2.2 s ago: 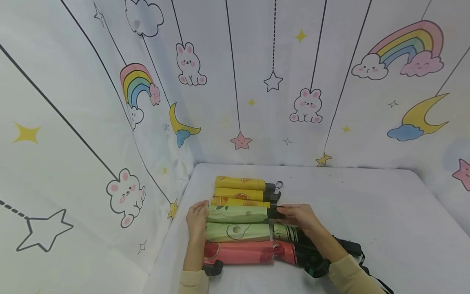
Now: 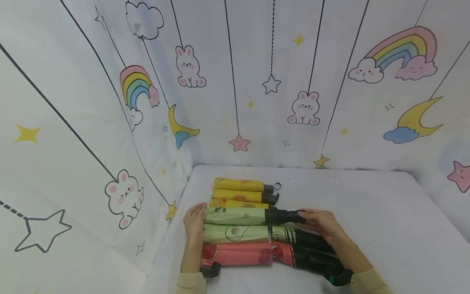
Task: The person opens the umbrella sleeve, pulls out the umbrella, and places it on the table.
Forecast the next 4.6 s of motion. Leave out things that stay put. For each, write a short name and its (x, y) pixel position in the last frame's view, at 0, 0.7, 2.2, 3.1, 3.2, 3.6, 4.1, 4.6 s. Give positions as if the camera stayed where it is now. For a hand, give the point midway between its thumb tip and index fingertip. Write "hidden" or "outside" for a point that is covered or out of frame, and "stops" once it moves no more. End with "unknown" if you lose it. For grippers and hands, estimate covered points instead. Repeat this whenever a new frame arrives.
black and green folded umbrella: (278, 216) (281, 216) (296, 217) (305, 221) (307, 221) (309, 223) (308, 226) (308, 233)
right hand: (301, 213) (307, 213) (332, 217) (346, 220) (347, 221) (348, 225) (346, 231) (346, 236)

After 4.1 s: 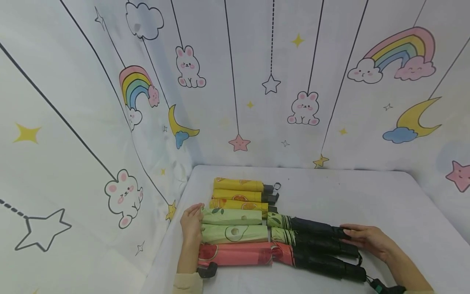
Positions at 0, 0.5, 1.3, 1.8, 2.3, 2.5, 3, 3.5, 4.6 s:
left hand: (201, 209) (200, 210) (200, 211) (200, 208) (199, 204) (199, 201) (204, 196) (210, 196) (212, 201)
right hand: (345, 231) (346, 236) (346, 237) (347, 234) (344, 220) (338, 215) (325, 208) (305, 202) (277, 208)

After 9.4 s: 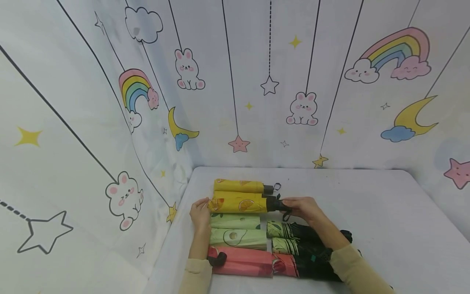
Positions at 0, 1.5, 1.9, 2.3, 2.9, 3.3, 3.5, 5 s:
black and yellow folded umbrella: (275, 204) (279, 205) (281, 206) (282, 206) (283, 206) (284, 206) (284, 207) (292, 209)
right hand: (285, 202) (295, 203) (298, 203) (300, 204) (303, 204) (305, 204) (306, 203) (320, 207)

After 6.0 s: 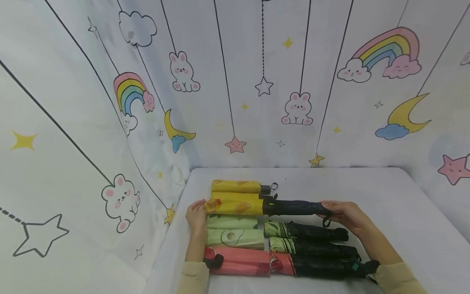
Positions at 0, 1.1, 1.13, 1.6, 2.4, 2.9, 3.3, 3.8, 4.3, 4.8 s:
black and yellow folded umbrella: (293, 207) (298, 207) (300, 206) (304, 210) (302, 214) (306, 219) (297, 218) stops
left hand: (204, 205) (200, 204) (200, 204) (199, 206) (198, 206) (199, 204) (198, 201) (199, 196) (200, 193) (205, 188)
right hand: (324, 205) (337, 205) (337, 205) (342, 208) (337, 215) (338, 218) (336, 217) (327, 205) (313, 198) (300, 193)

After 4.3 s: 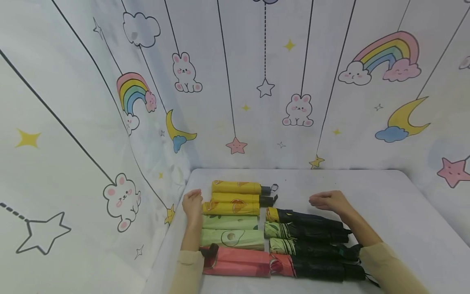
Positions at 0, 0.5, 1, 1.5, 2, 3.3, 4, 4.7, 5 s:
left hand: (200, 193) (206, 188) (209, 188) (211, 191) (211, 195) (209, 198) stops
right hand: (313, 199) (300, 194) (291, 194) (279, 197) (273, 200) (268, 194) (270, 193) (273, 191) (275, 191)

